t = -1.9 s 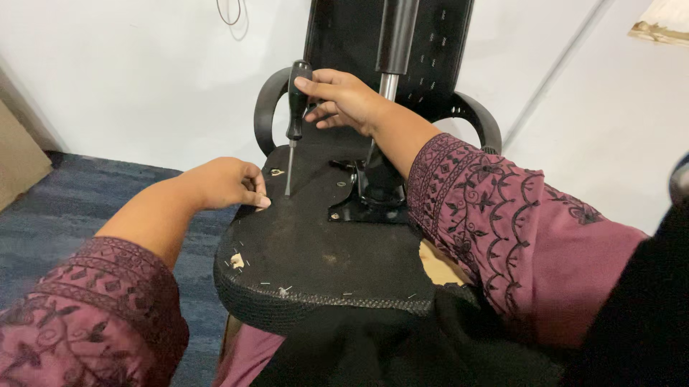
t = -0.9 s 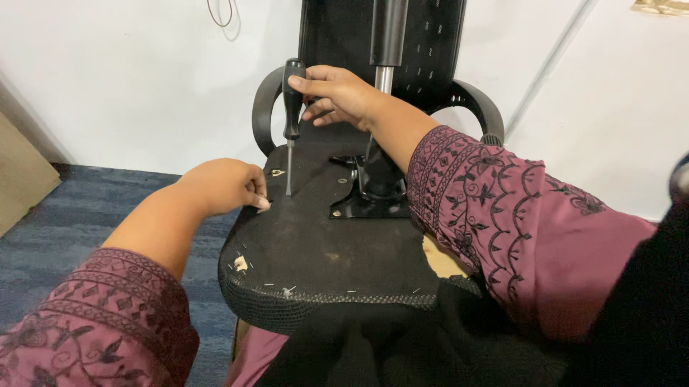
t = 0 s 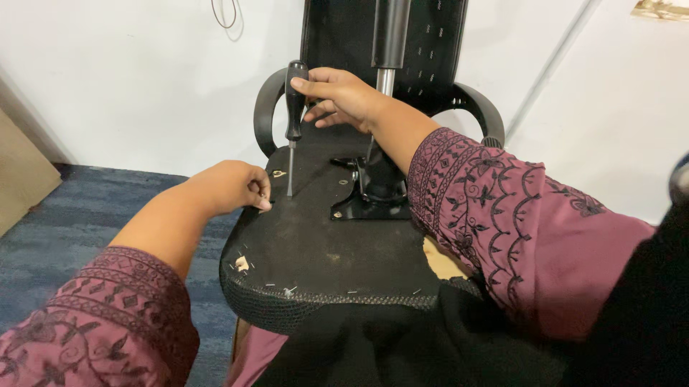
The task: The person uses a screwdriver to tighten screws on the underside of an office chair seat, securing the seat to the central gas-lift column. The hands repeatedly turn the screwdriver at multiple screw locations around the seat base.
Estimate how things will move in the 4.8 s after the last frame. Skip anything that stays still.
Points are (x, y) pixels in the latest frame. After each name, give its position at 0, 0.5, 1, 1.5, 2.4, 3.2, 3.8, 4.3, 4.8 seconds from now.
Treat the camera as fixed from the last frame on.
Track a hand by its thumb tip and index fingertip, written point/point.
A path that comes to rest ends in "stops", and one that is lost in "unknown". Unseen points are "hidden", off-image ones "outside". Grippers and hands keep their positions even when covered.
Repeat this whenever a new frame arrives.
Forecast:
left hand: (265, 210)/(261, 202) (267, 209)/(270, 205) (266, 212)/(277, 206) (265, 204)/(272, 197) (269, 210)/(268, 205) (258, 209)/(276, 209) (266, 211)/(269, 205) stops

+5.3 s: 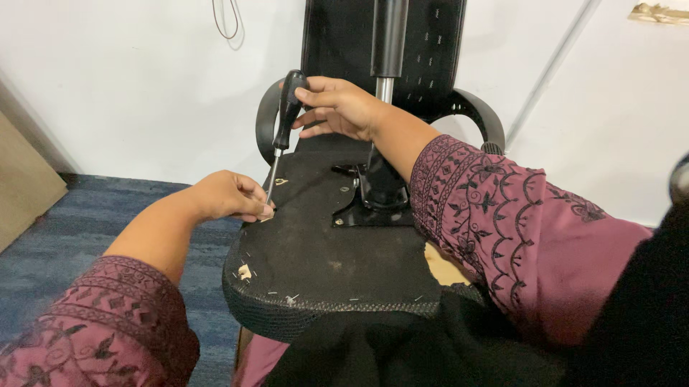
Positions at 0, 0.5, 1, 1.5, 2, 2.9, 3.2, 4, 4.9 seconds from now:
black-handled screwdriver: (283, 133) (282, 136) (285, 138) (288, 138) (288, 138) (284, 138) (287, 138) (302, 136) (302, 136)
right hand: (294, 91)/(279, 90) (304, 79)/(288, 70) (302, 82)/(299, 78) (304, 81)/(301, 77) (306, 80)/(302, 79) (307, 81)/(298, 79) (305, 83)/(302, 82) (314, 75)/(312, 78) (314, 77)/(312, 80)

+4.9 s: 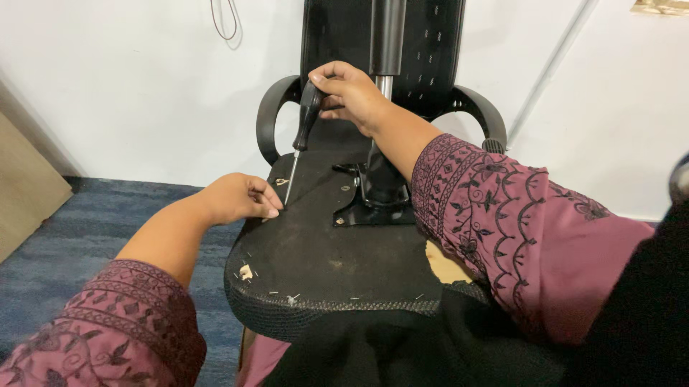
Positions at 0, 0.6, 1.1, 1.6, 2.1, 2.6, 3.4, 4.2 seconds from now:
left hand: (275, 216)/(278, 211) (271, 218)/(276, 208) (271, 216)/(264, 210) (272, 213)/(274, 213) (278, 218)/(282, 206) (270, 215)/(267, 211) (272, 218)/(263, 211) (275, 217)/(270, 206)

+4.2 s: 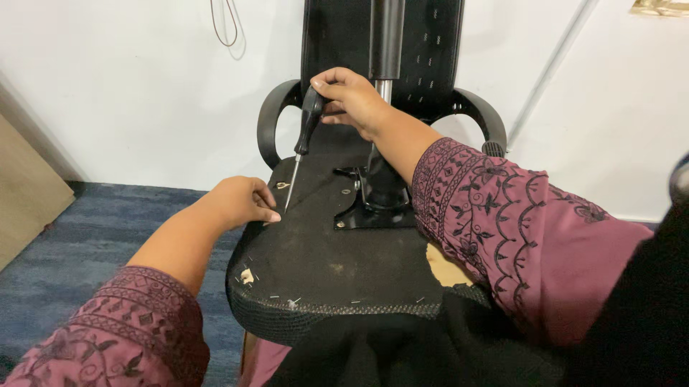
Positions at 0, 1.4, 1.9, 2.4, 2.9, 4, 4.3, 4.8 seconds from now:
black-handled screwdriver: (304, 141) (307, 142) (306, 142) (304, 141) (299, 142) (288, 145) (282, 143) (279, 145)
small black screw: hidden (279, 217) (273, 216) (270, 214) (267, 212) (263, 211) hidden hidden
left hand: (274, 220)/(269, 210) (276, 220)/(272, 219) (269, 223)/(259, 222) (264, 220)/(260, 206) (264, 221)/(266, 210) (263, 220)/(257, 213) stops
right hand: (315, 81)/(314, 85) (319, 82)/(319, 85) (318, 89)/(320, 85) (320, 92)/(320, 86) (318, 92)/(318, 88) (309, 95)/(308, 88) (304, 92)/(298, 82) (302, 104)/(293, 84)

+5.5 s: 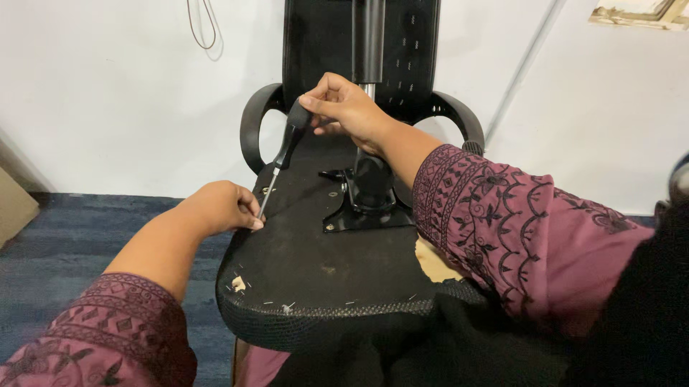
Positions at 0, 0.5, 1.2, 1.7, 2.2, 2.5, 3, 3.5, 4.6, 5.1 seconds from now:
right hand: (303, 100)/(311, 101) (304, 97)/(310, 100) (305, 95)/(307, 100) (310, 92)/(299, 92) (307, 97)/(296, 94) (307, 99)/(298, 94) (308, 98)/(298, 92) (309, 95)/(300, 87) (308, 97)/(298, 89) (303, 93)/(304, 93)

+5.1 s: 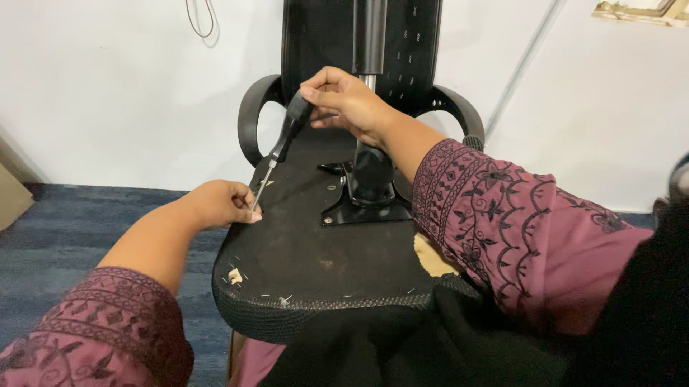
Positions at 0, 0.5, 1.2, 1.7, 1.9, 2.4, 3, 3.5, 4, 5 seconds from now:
left hand: (259, 219)/(257, 216) (259, 219)/(251, 216) (262, 219)/(255, 215) (261, 219)/(258, 217) (262, 219)/(251, 215) (258, 220)/(251, 216) (259, 220)/(252, 218) (259, 219)/(257, 215) (259, 220)/(256, 216) (260, 217)/(267, 196)

